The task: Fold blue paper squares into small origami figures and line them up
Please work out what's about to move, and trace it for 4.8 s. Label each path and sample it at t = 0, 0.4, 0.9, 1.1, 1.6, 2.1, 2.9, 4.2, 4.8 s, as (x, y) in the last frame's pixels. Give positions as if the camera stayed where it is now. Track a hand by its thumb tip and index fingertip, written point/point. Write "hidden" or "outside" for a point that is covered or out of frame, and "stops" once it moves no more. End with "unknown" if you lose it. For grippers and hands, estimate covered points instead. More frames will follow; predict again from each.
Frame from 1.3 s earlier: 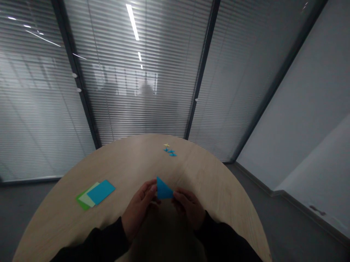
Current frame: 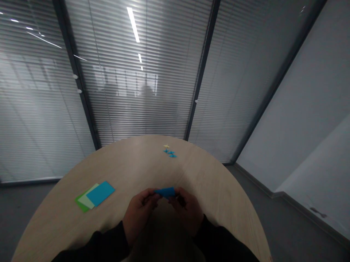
blue folded paper: (166, 192) (166, 194) (167, 191) (169, 191) (169, 194) (168, 195) (166, 194) (165, 198) (164, 200)
left hand: (161, 195)/(163, 195) (159, 192)/(158, 189) (159, 191)/(158, 184) (160, 192)/(162, 186) (163, 200)/(167, 193) (166, 202)/(168, 199) (162, 197)/(162, 198) (165, 196)/(167, 196) (165, 197)/(167, 201)
right hand: (169, 196)/(169, 198) (168, 197)/(170, 200) (170, 196)/(172, 200) (169, 196)/(172, 201) (172, 200)/(172, 203) (169, 200)/(169, 201) (167, 198)/(170, 189) (169, 199)/(170, 200) (168, 201)/(169, 198)

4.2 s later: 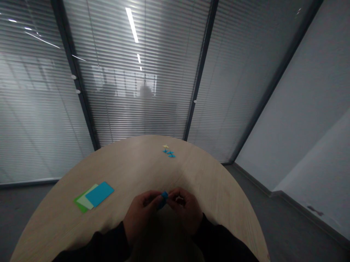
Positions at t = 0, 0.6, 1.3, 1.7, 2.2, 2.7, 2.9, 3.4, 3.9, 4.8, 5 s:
blue folded paper: (164, 198) (163, 200) (165, 204) (166, 196) (162, 189) (164, 195) (163, 198) stops
left hand: (164, 196)/(166, 196) (164, 197)/(166, 200) (165, 200)/(165, 206) (166, 202)/(166, 208) (159, 193)/(159, 197) (164, 198)/(165, 204) (165, 202)/(166, 204) (167, 204)/(167, 205) (163, 205)/(163, 208) (163, 199)/(166, 203) (161, 199)/(166, 201)
right hand: (168, 199)/(169, 200) (167, 200)/(168, 197) (168, 199)/(167, 201) (167, 202)/(166, 192) (167, 200)/(165, 190) (165, 202)/(163, 202) (165, 203)/(164, 203) (167, 200)/(171, 195) (165, 206)/(165, 204) (168, 203)/(170, 202) (167, 201)/(168, 199)

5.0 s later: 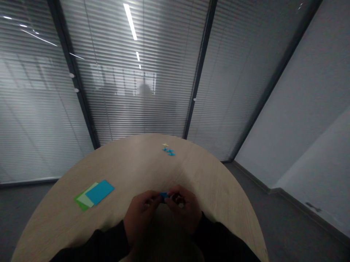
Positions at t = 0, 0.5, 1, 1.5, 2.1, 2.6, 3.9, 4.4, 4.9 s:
right hand: (167, 199)/(168, 196) (166, 200)/(169, 198) (162, 202)/(163, 201) (161, 202)/(165, 208) (163, 203)/(163, 209) (166, 197)/(166, 206) (167, 196)/(168, 189) (168, 196)/(165, 194) (166, 198)/(164, 195)

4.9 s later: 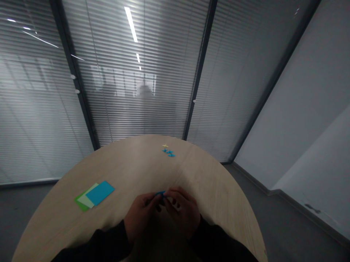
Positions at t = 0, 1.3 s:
blue folded paper: (161, 194) (162, 205)

